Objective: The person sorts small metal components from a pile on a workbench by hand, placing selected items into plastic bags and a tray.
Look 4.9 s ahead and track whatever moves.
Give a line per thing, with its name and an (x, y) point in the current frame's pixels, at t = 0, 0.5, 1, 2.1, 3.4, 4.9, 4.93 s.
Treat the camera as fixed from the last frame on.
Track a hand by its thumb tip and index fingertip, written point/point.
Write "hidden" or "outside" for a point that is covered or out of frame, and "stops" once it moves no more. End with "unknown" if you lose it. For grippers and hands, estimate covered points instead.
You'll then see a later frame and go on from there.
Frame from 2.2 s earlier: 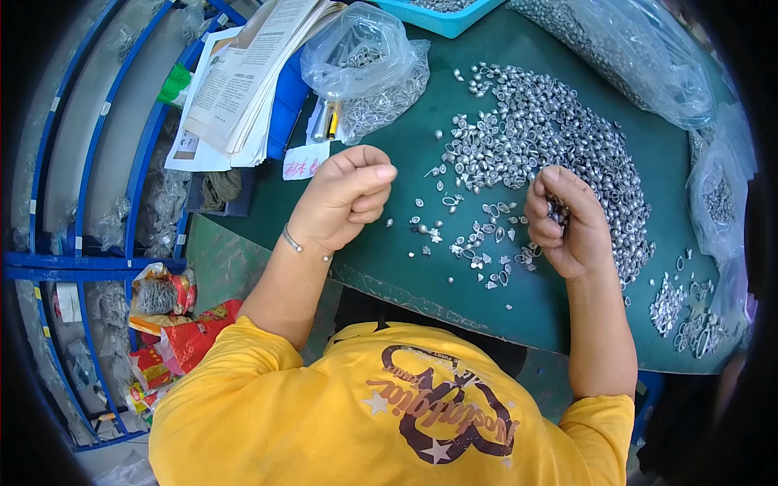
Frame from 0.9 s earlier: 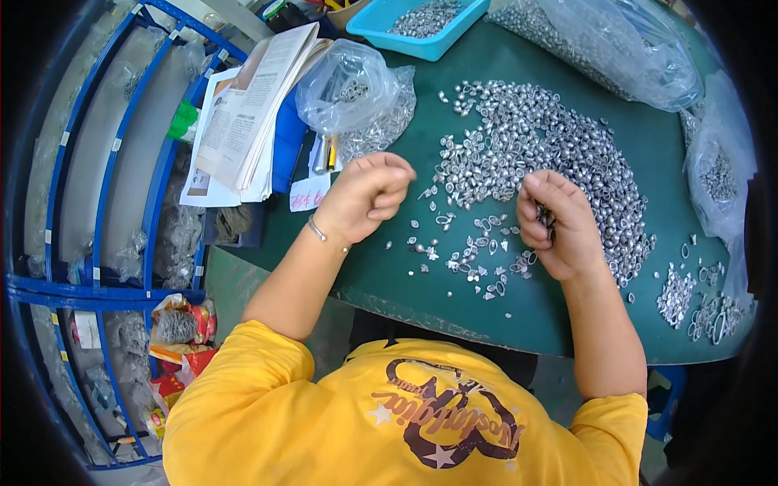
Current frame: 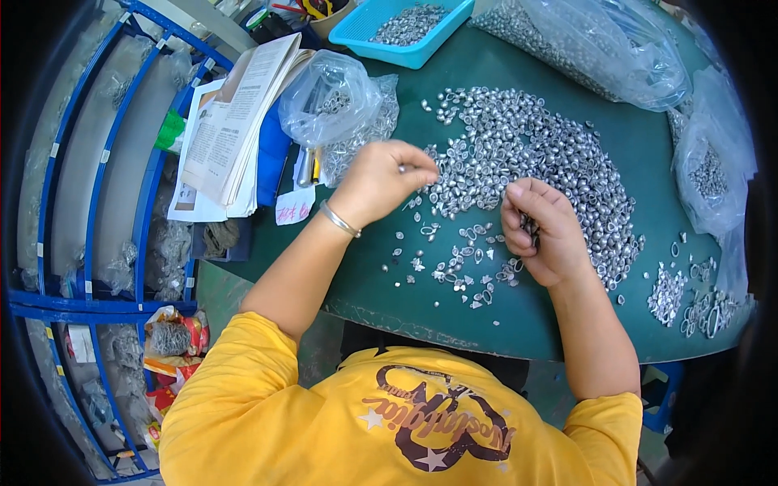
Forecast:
handful of silver metal caps: (530, 227) (528, 229) (530, 228) hidden (440, 244) (458, 306) (458, 306)
left hand: (433, 177)/(432, 170) (450, 213)/(452, 201) (427, 177)/(444, 174) (423, 175)/(432, 166) (460, 213)/(464, 234) (486, 278)/(479, 309) (485, 278)/(479, 309)

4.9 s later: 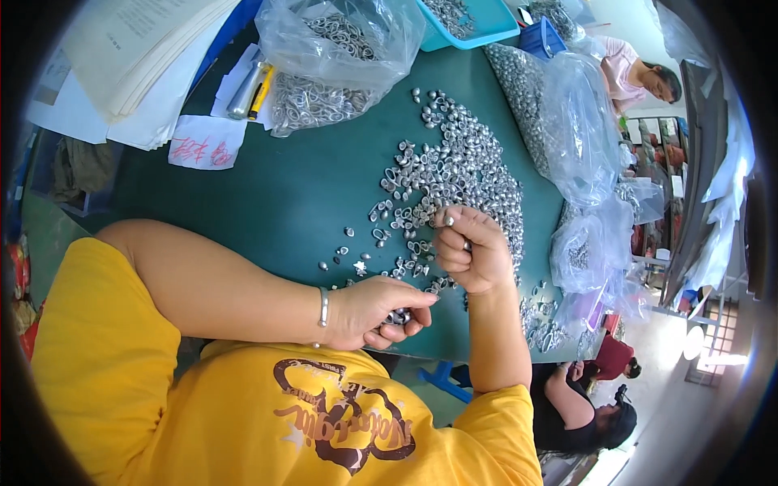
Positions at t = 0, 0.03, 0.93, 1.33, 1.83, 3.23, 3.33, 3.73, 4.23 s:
right hand: (454, 211)/(440, 219) (456, 212)/(441, 221) (438, 202)/(439, 192) (478, 227)/(473, 220) (405, 191)/(402, 180) (425, 176)/(427, 173) (425, 179)/(425, 174) (421, 162)/(421, 153) (469, 128)/(454, 131)

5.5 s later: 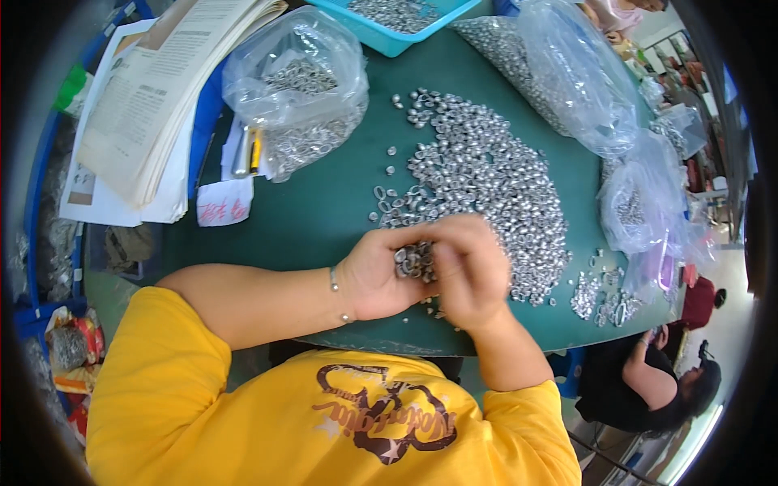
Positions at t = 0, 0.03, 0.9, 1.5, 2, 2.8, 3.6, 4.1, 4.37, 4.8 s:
handful of silver metal caps: (416, 261) (422, 258) (419, 251) (405, 230) (587, 52) hidden hidden hidden hidden hidden
small oval metal ring: hidden hidden hidden hidden hidden hidden (379, 191) (403, 197) hidden hidden
left hand: (424, 228)/(450, 228) (425, 223)/(453, 226) (420, 210)/(457, 217) (417, 192)/(435, 212) (599, 21)/(582, 37) (393, 220)/(400, 212) (371, 192)/(371, 185) (396, 195)/(405, 184) (364, 177)/(368, 167) (377, 240)/(372, 229)
right hand: (435, 244)/(433, 233) (449, 236)/(447, 226) (492, 203)/(482, 191) (433, 302)/(444, 302) (435, 277)/(449, 268) (505, 199)/(501, 190) (426, 190)/(420, 181) (458, 201)/(452, 191) (473, 197)/(468, 188) (447, 219)/(443, 211)

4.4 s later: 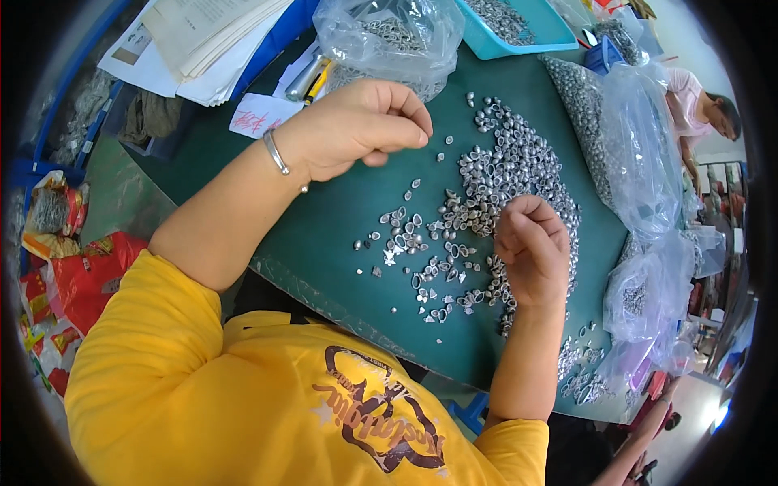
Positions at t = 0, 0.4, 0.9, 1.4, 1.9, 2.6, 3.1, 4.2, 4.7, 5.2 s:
bunch of small silver oval parts: hidden hidden (411, 175) hidden hidden (452, 180) hidden hidden hidden (448, 201)
left hand: (419, 148)/(426, 141) (400, 219)/(400, 206) (417, 173)/(433, 169) (466, 183)/(472, 175) (455, 185)/(457, 176) (473, 165)/(479, 172) (456, 244)/(461, 238) (473, 239)/(467, 239) (474, 236)/(469, 235) (473, 223)/(471, 217)
right hand: (511, 215)/(508, 205) (475, 228)/(474, 218) (488, 179)/(491, 173) (484, 198)/(487, 188) (573, 236)/(574, 225) (471, 252)/(474, 240) (483, 243)/(486, 231) (464, 254)/(478, 245) (480, 243)/(483, 236) (476, 244)/(478, 235)

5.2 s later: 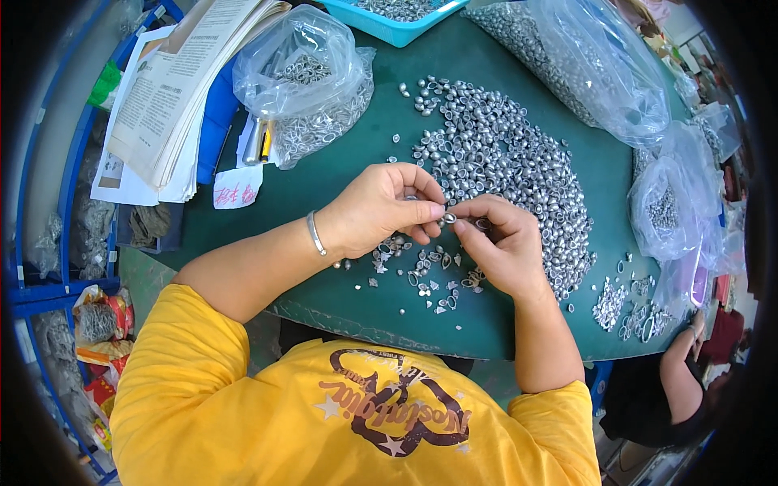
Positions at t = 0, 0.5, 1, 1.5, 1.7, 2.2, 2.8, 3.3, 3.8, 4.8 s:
bunch of small silver oval parts: (411, 196) (411, 194) (406, 196) (421, 228) hidden hidden hidden hidden (383, 173) (388, 217)
left hand: (442, 207)/(441, 200) (440, 203)/(440, 195) (445, 212)/(441, 203) (440, 245)/(444, 237) (452, 230)/(456, 217) (433, 257)/(432, 248) (417, 265)/(423, 267) (421, 279)/(424, 274) (413, 155)/(424, 156) (414, 237)/(410, 233)
right hand: (456, 224)/(455, 215) (461, 220)/(462, 209) (509, 212)/(501, 206) (511, 229)/(510, 223) (534, 227)/(522, 212) (527, 293)/(523, 289) (497, 270)/(497, 261) (463, 304)/(462, 297) (505, 242)/(503, 231) (524, 213)/(522, 214)

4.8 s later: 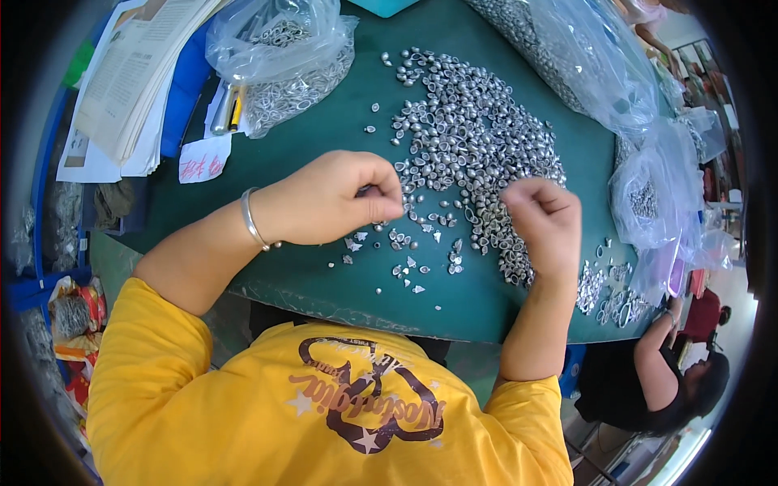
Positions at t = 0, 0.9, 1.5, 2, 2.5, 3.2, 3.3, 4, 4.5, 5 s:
bunch of small silver oval parts: (366, 191) (417, 212) hidden hidden hidden hidden hidden hidden hidden hidden
left hand: (393, 212)/(388, 209) (428, 173)/(440, 198) (269, 2)/outside (415, 171)/(415, 163) (448, 185)/(441, 169) (396, 157)/(403, 153) (397, 160)/(400, 153) (413, 153)/(414, 146) (407, 152)/(420, 154) (371, 168)/(384, 166)
right hand: (508, 192)/(505, 193) (477, 231)/(480, 211) (530, 182)/(527, 170) (503, 180)/(497, 171) (454, 194)/(456, 178) (508, 187)/(476, 185) (525, 178)/(496, 180) (448, 166)/(444, 157) (441, 148)/(442, 137) (469, 177)/(458, 167)

